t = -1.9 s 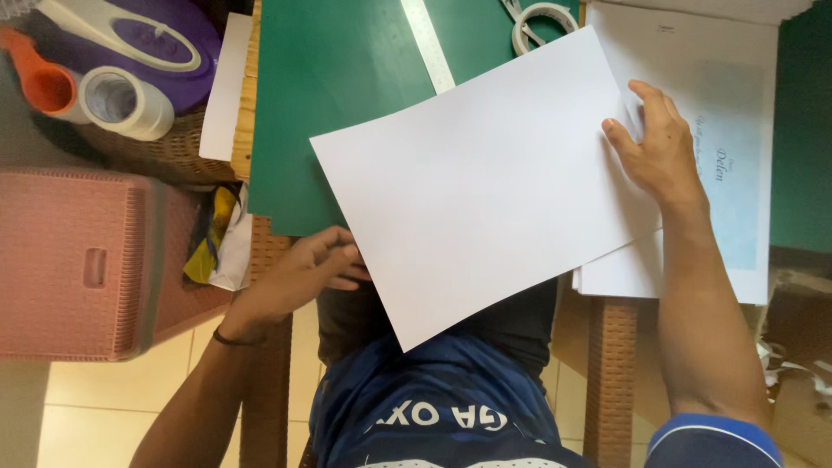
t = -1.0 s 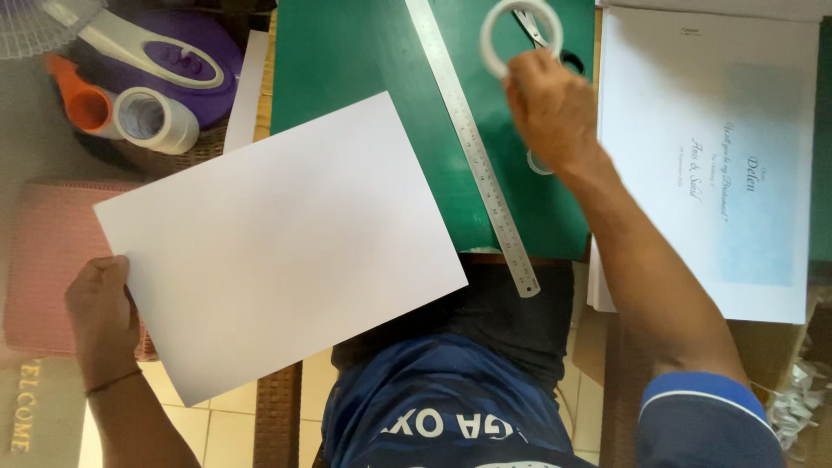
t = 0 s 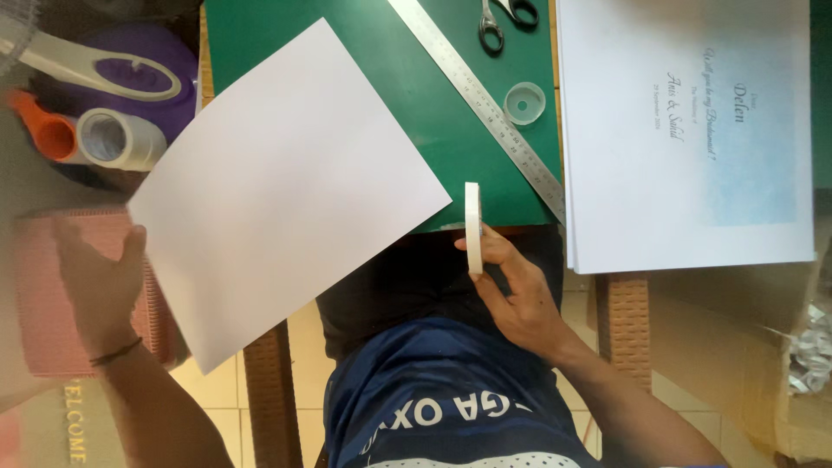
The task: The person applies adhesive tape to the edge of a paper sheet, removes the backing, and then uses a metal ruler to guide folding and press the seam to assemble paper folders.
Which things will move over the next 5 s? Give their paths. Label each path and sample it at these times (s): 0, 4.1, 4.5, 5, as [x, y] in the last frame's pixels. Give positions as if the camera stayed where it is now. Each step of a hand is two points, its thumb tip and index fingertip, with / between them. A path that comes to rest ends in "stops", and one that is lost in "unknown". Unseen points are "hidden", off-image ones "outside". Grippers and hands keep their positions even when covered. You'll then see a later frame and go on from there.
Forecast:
thin white tape roll: [473, 229] [474, 252] [472, 252] [473, 237]
left hand: [137, 227]/[59, 212] [339, 42]/[326, 31] [455, 262]/[465, 223] [462, 231]/[457, 214]
right hand: [473, 275]/[466, 256] [477, 256]/[471, 241] [479, 257]/[475, 241] [460, 229]/[467, 209]

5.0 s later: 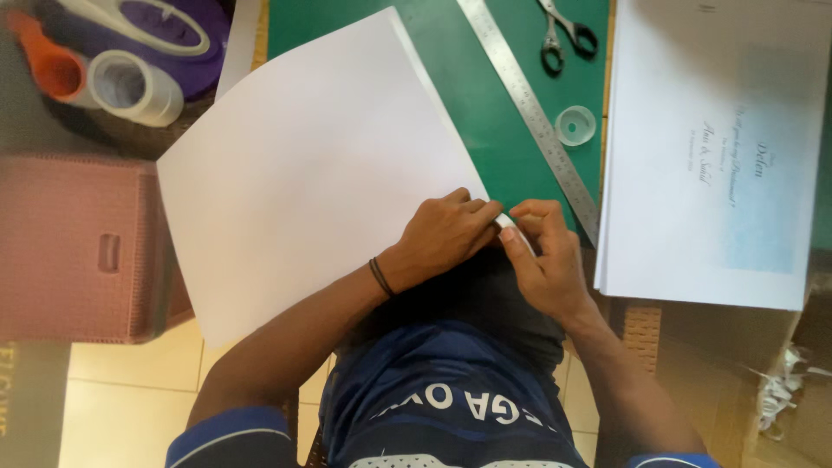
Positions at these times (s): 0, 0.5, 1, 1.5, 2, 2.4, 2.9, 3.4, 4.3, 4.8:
thin white tape roll: [515, 238] [496, 201] stops
black-handled scissors: [556, 23] [565, 27] [550, 29] [558, 66] [577, 68] [573, 126] [571, 160] [558, 182] [550, 192] [557, 171]
left hand: [494, 231]/[491, 215] [480, 179]/[476, 191] [482, 184]/[479, 195] [479, 175]/[477, 195] stops
right hand: [505, 229]/[514, 210] [575, 65]/[593, 26] [566, 75]/[578, 32] [594, 88]/[589, 59] [602, 99]/[589, 56] [594, 163]/[581, 113] [611, 172]/[583, 145] [594, 189]/[570, 169] [579, 198]/[557, 172] [592, 181]/[566, 158]

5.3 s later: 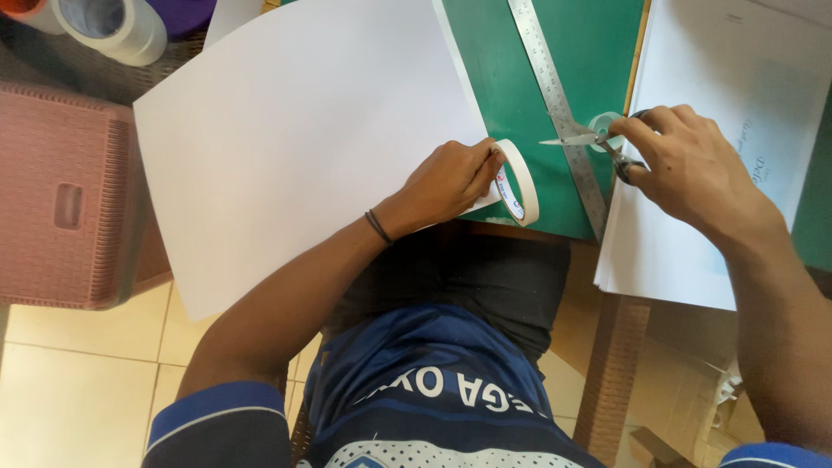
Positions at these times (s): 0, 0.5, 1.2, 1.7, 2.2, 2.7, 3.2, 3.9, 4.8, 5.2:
thin white tape roll: [515, 183] [514, 184] [513, 182] [513, 175] [522, 179] [517, 173] [506, 183] [516, 199] [496, 205] [518, 233]
black-handled scissors: [599, 138] [569, 187] [553, 197] [565, 183] [557, 184] [597, 158] [592, 47] [584, 44] stops
left hand: [503, 153]/[494, 167] [503, 154]/[491, 169] [502, 153]/[492, 167] [504, 146]/[492, 169] [506, 153]/[491, 171] [502, 147]/[493, 160] [500, 154]/[500, 156] [492, 184]/[493, 170] [486, 149]/[483, 150] outside
right hand: [621, 170]/[616, 128] [604, 197]/[580, 173] [585, 210]/[559, 180] [597, 195]/[573, 165] [591, 193]/[566, 167] [642, 175]/[617, 133] [581, 76]/[600, 64] [492, 232]/[493, 202] [498, 247]/[496, 230] [518, 238]/[523, 218]

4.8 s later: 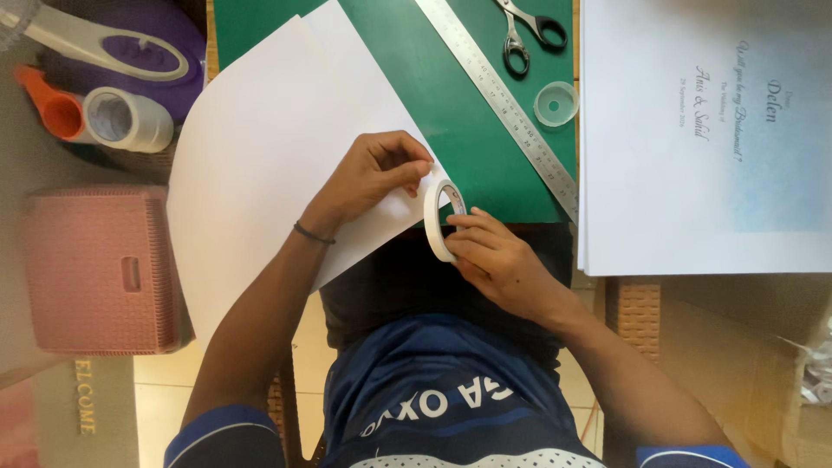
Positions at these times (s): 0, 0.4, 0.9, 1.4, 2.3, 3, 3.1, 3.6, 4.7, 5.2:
thin white tape roll: [445, 221] [476, 245] [478, 242] [480, 246] [488, 253] [477, 240] [476, 232] [476, 242] [493, 209] [491, 211]
black-handled scissors: [519, 20] [519, 20] [519, 20] [519, 20] [519, 20] [519, 20] [519, 20] [519, 20] [530, 64] [551, 172]
left hand: [425, 166]/[428, 166] [332, 4]/[335, 18] outside/[326, 6] outside outside/[305, 3] [406, 137]/[406, 110] [444, 224]/[455, 189] [472, 215]/[463, 204] [462, 191]/[462, 198] [471, 189]/[462, 188]
right hand: [456, 263]/[447, 247] [474, 251]/[482, 227] [478, 246]/[473, 222] [484, 238]/[476, 219] [486, 234]/[480, 227] [476, 244]/[475, 231] [476, 247]/[475, 232] [494, 176]/[490, 151] [567, 109]/[553, 55] [603, 177]/[571, 148]

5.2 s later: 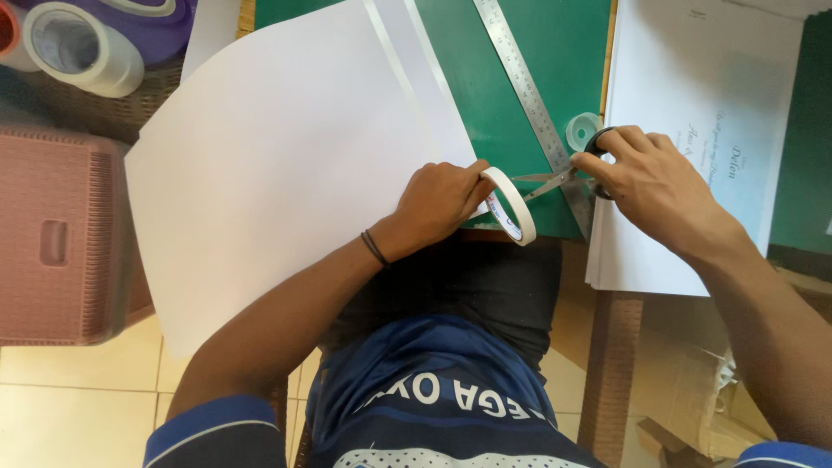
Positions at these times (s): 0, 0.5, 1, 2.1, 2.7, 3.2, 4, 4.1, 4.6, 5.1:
thin white tape roll: [508, 205] [506, 206] [506, 204] [499, 205] [502, 201] [506, 201] [495, 204] [495, 207] [477, 181] [548, 148]
black-handled scissors: [564, 177] [546, 211] [550, 209] [592, 185] [562, 204] [559, 190] [582, 100] [561, 62] [569, 34] [569, 34]
left hand: [495, 182]/[480, 181] [494, 180]/[482, 180] [493, 178]/[480, 179] [497, 177]/[482, 180] [492, 176]/[488, 175] [494, 174]/[478, 180] [498, 176]/[479, 178] [500, 179]/[480, 180] [491, 157]/[478, 151] [466, 213]/[441, 120]
right hand: [602, 188]/[578, 160] [580, 217]/[554, 194] [582, 214]/[558, 193] [626, 215]/[611, 176] [595, 213]/[568, 187] [589, 203]/[562, 174] [600, 134]/[603, 86] [576, 101]/[587, 62] [499, 214]/[498, 201] [496, 209]/[501, 176]

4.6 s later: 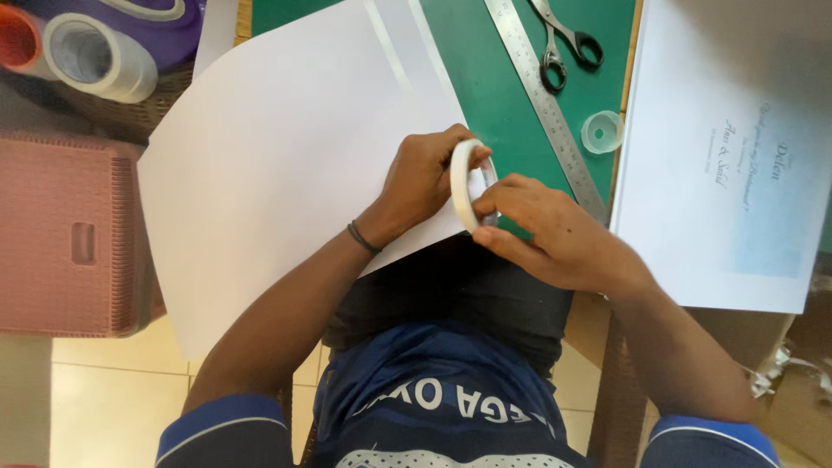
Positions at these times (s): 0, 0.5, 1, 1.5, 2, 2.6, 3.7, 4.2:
white paper sheet with blue Teti print on one side: [293, 166] [295, 158] [322, 154] [225, 155] [303, 109] [287, 141] [491, 179] [530, 221]
white paper sheet: [435, 88] [435, 88] [435, 88] [435, 88] [435, 88] [312, 277] outside [534, 45]
thin white tape roll: [472, 186] [549, 150] [565, 154] [565, 154] [565, 154] [565, 154] hidden hidden
left hand: [489, 161]/[476, 154] [466, 217]/[439, 122] [394, 216]/[403, 165] [111, 206]/[115, 189] [165, 233]/[178, 229] [145, 279]/[153, 290] [286, 197]/[105, 104] [304, 287]/[83, 275]
right hand: [492, 222]/[493, 207] [495, 214]/[499, 180] [467, 219]/[470, 194] [491, 203]/[488, 178] [495, 197]/[491, 175] [414, 280]/[383, 291] [704, 226]/[728, 170] [819, 296]/outside

